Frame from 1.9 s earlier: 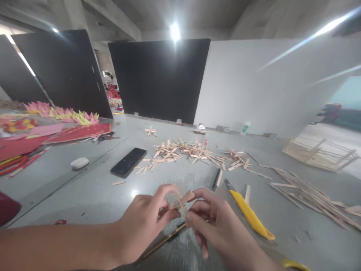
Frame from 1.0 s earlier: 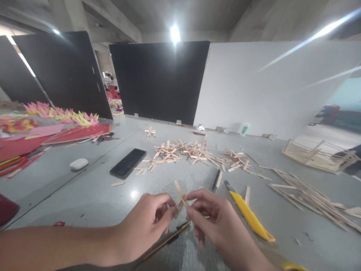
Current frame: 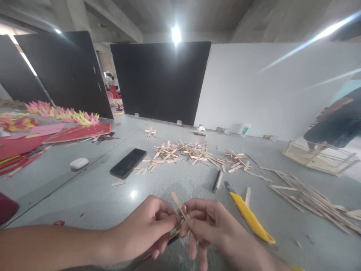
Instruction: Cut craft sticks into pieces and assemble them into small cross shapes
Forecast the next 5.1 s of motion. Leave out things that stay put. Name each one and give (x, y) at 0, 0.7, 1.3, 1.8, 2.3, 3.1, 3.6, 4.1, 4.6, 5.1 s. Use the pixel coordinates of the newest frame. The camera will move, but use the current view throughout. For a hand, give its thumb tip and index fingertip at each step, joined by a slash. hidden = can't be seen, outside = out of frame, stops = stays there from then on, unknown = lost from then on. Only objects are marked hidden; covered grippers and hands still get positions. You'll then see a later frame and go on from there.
left hand: (184, 214)/(176, 235) (188, 223)/(174, 237) (178, 229)/(162, 242) (176, 218)/(163, 236) (172, 220)/(169, 236) (166, 225)/(181, 219) (172, 225)/(185, 222) (169, 216)/(181, 213) (169, 219)/(181, 206) (170, 224)/(182, 221)
right hand: (179, 221)/(179, 224) (185, 214)/(186, 225) (183, 212)/(182, 214) (182, 209)/(189, 207) (178, 211)/(188, 216) (181, 212)/(181, 220) (183, 220)/(170, 209) (182, 212)/(174, 204) (187, 210)/(172, 204) (197, 222)/(185, 215)

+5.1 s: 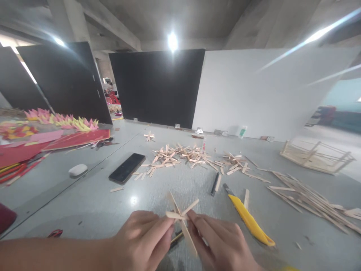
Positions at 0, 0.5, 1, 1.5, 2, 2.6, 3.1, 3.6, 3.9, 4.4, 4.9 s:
left hand: (167, 228)/(179, 226) (169, 230)/(183, 218) (167, 232)/(183, 216) (169, 234)/(184, 228) (169, 238)/(185, 226) (165, 236)/(183, 223) (168, 247)/(187, 221) (175, 238)/(188, 234) (186, 230)/(181, 226) (178, 221)/(186, 222) (180, 215)/(181, 228)

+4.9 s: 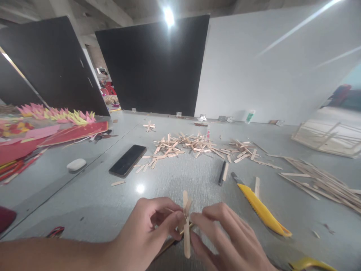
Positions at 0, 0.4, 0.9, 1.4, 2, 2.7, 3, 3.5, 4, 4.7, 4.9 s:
wooden craft stick cross: (186, 218) (187, 220) (186, 214) (185, 214) (188, 207) (191, 205) (189, 203) (187, 212) stops
left hand: (187, 212)/(189, 225) (188, 211)/(184, 234) (188, 214)/(178, 225) (191, 228)/(179, 209) (190, 216)/(184, 205) (191, 210)/(191, 204) (191, 210)/(193, 207) (192, 219)/(190, 210) (188, 218)/(183, 208) (188, 214)/(182, 208) (188, 216)/(184, 212)
right hand: (204, 229)/(188, 222) (192, 236)/(186, 230) (201, 235)/(188, 222) (196, 226)/(184, 226) (196, 212)/(193, 215) (194, 210)/(194, 208) (195, 205)/(198, 205) (195, 210)/(192, 217) (195, 210)/(193, 220) (197, 202)/(196, 213) (198, 202)/(196, 213)

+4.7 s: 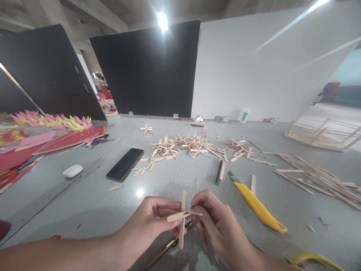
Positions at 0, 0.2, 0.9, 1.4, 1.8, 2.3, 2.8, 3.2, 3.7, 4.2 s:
wooden craft stick cross: (183, 215) (184, 215) (182, 212) (182, 208) (182, 207) (181, 209) (180, 207) (181, 210) (183, 216) (182, 213)
left hand: (185, 215)/(179, 209) (185, 217)/(181, 214) (189, 213)/(188, 212) (182, 211)/(183, 206) (183, 211)/(185, 208) (179, 209)/(175, 203) (180, 206)/(176, 202) (186, 213)/(187, 215) (181, 218)/(178, 206) (179, 210)/(181, 207)
right hand: (194, 202)/(193, 213) (194, 202)/(194, 214) (197, 209)/(193, 215) (206, 205)/(201, 209) (205, 204)/(202, 208) (205, 205)/(200, 210) (206, 205)/(200, 209) (194, 207)/(192, 214) (188, 215)/(190, 225) (186, 215)/(183, 220)

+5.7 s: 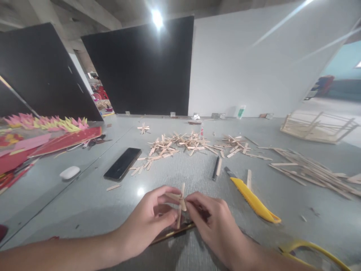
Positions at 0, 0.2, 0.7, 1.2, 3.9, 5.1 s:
wooden craft stick cross: (182, 202) (179, 205) (180, 206) (181, 210) (178, 198) (188, 183)
left hand: (185, 209)/(182, 196) (183, 205)/(176, 201) (183, 208)/(179, 210) (185, 212)/(178, 222) (176, 194)/(177, 200) (193, 183)/(192, 183)
right hand: (187, 205)/(183, 214) (185, 207)/(181, 218) (185, 208)/(181, 218) (180, 214)/(181, 231) unknown

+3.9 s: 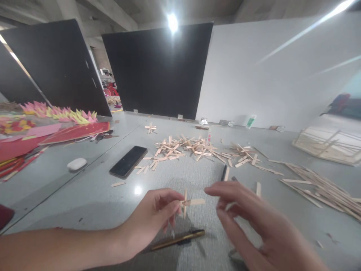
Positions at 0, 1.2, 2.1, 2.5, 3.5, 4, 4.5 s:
wooden craft stick cross: (186, 203) (197, 190) (185, 158) (183, 159) hidden hidden hidden
left hand: (185, 199)/(184, 205) (203, 189)/(201, 189) (187, 159)/(187, 152) (177, 158)/(180, 151) (209, 150)/(208, 144) unknown

